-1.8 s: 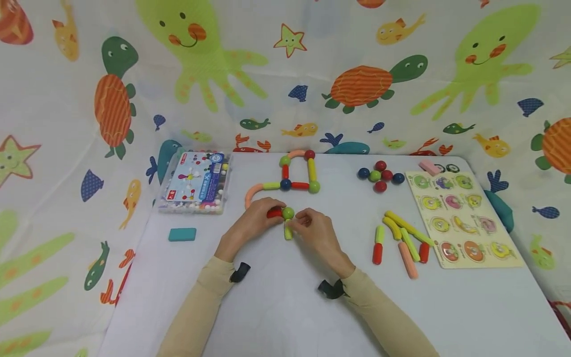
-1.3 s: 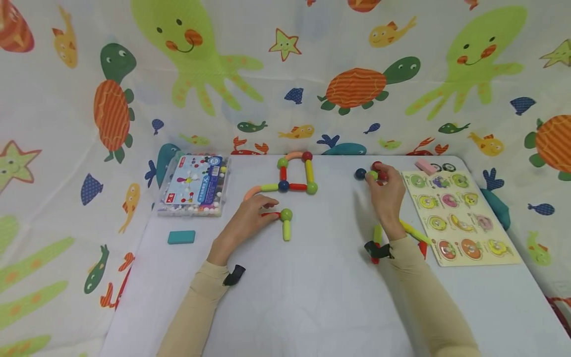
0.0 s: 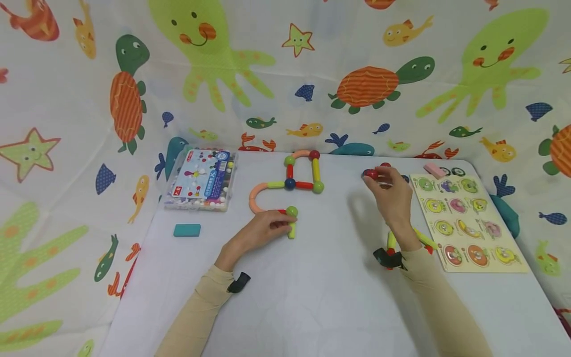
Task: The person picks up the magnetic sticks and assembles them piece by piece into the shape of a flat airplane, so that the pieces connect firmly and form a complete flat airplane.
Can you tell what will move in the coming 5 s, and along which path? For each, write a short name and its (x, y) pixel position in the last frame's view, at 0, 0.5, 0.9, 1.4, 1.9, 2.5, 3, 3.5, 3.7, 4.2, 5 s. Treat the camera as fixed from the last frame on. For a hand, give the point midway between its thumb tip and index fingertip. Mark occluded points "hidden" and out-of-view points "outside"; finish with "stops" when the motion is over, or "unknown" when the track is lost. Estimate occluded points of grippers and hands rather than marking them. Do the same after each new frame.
red magnetic ball: (373, 175) (306, 221) (294, 242) stops
curved yellow magnetic stick: (396, 227) (396, 227) (396, 227) (396, 227) (396, 227) (396, 227) (396, 227) (396, 225) (396, 224) (395, 219) (336, 228)
left hand: (288, 227) (287, 228) (287, 227) (288, 227) (288, 228) (289, 231) (288, 234) (288, 237) stops
right hand: (367, 173) (301, 223) (288, 245) (288, 245) (287, 246) (316, 229) (397, 206) (392, 223) (391, 222) (391, 220) (326, 228)

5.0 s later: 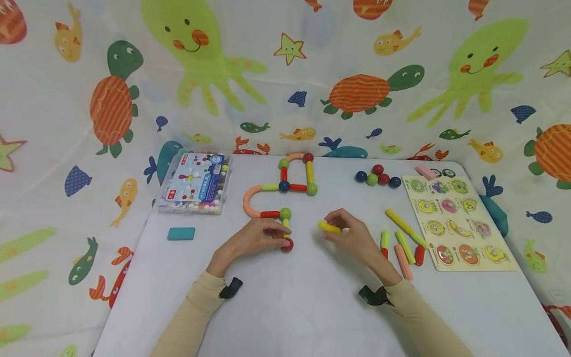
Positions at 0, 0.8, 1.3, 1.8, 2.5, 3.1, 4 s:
curved yellow magnetic stick: (330, 228) (303, 247) stops
left hand: (283, 241) (282, 240) (283, 240) (283, 240) (285, 238) (305, 250) (305, 255)
right hand: (320, 229) (293, 252) (296, 253) (296, 252) (306, 242) (393, 171) (395, 178)

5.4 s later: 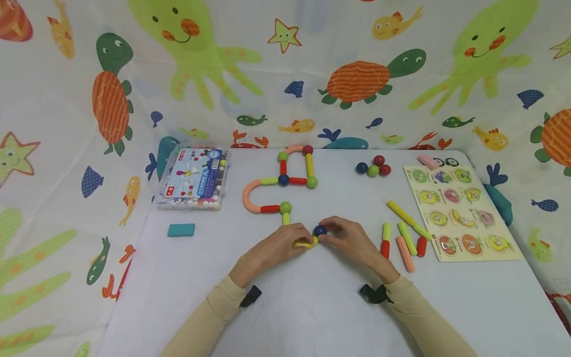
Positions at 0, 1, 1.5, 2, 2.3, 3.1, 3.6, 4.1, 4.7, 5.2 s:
long yellow magnetic stick: (401, 213) (401, 213) (404, 211) (403, 185) (366, 182) (322, 210) (319, 216) stops
left hand: (306, 249) (299, 233) (297, 232) (295, 230) (295, 230) (294, 229) (294, 229) (294, 229) (295, 229) (313, 221)
right hand: (315, 234) (403, 215) (404, 219) (396, 194) (359, 189) (317, 209) (314, 214) (315, 215) (383, 162) (380, 169)

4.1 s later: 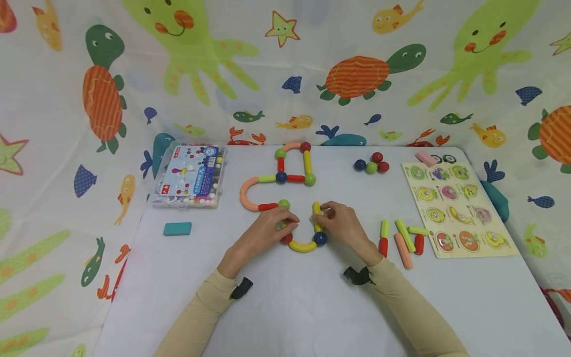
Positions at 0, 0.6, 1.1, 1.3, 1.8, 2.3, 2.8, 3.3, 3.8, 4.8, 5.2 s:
red magnetic ball: (383, 167) (383, 167) (383, 167) (384, 167) (386, 160) (325, 187) (318, 197) stops
short lime green magnetic stick: (418, 231) (418, 231) (418, 231) (418, 231) (418, 231) (418, 231) (418, 231) (418, 231) (418, 231) (416, 224) (397, 195)
left hand: (293, 227) (294, 227) (311, 219) (316, 219) (318, 221) (319, 221) (319, 222) (304, 207) (275, 196) (279, 201) (280, 203)
right hand: (313, 213) (382, 160) (378, 166) (379, 166) (381, 158) (321, 185) (312, 196) (313, 195) (390, 194) (409, 225) (390, 196)

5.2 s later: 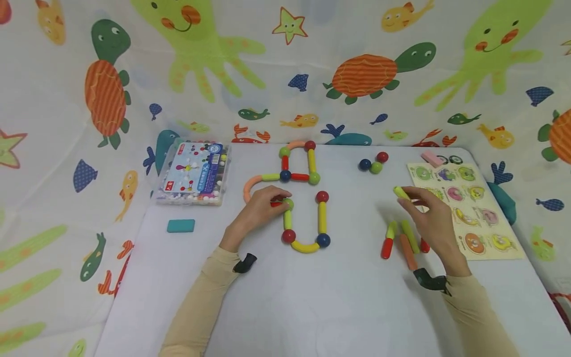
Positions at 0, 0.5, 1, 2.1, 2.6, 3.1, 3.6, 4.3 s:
short lime green magnetic stick: (403, 195) (305, 195) (300, 202) (303, 203) stops
right hand: (396, 197) (301, 198) (297, 205) (311, 197) (309, 200) (309, 202) (363, 189) (414, 233)

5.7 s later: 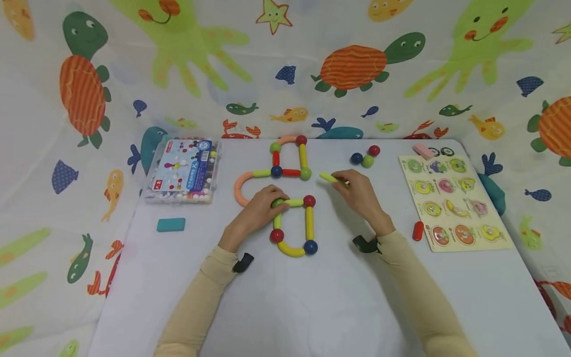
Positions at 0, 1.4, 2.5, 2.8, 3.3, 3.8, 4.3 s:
straight peach magnetic stick: hidden hidden (394, 243) (391, 217) (336, 200) (327, 201) (326, 200)
right hand: (329, 180) (323, 179) (392, 248) (386, 222) (334, 203) (324, 203) (323, 201)

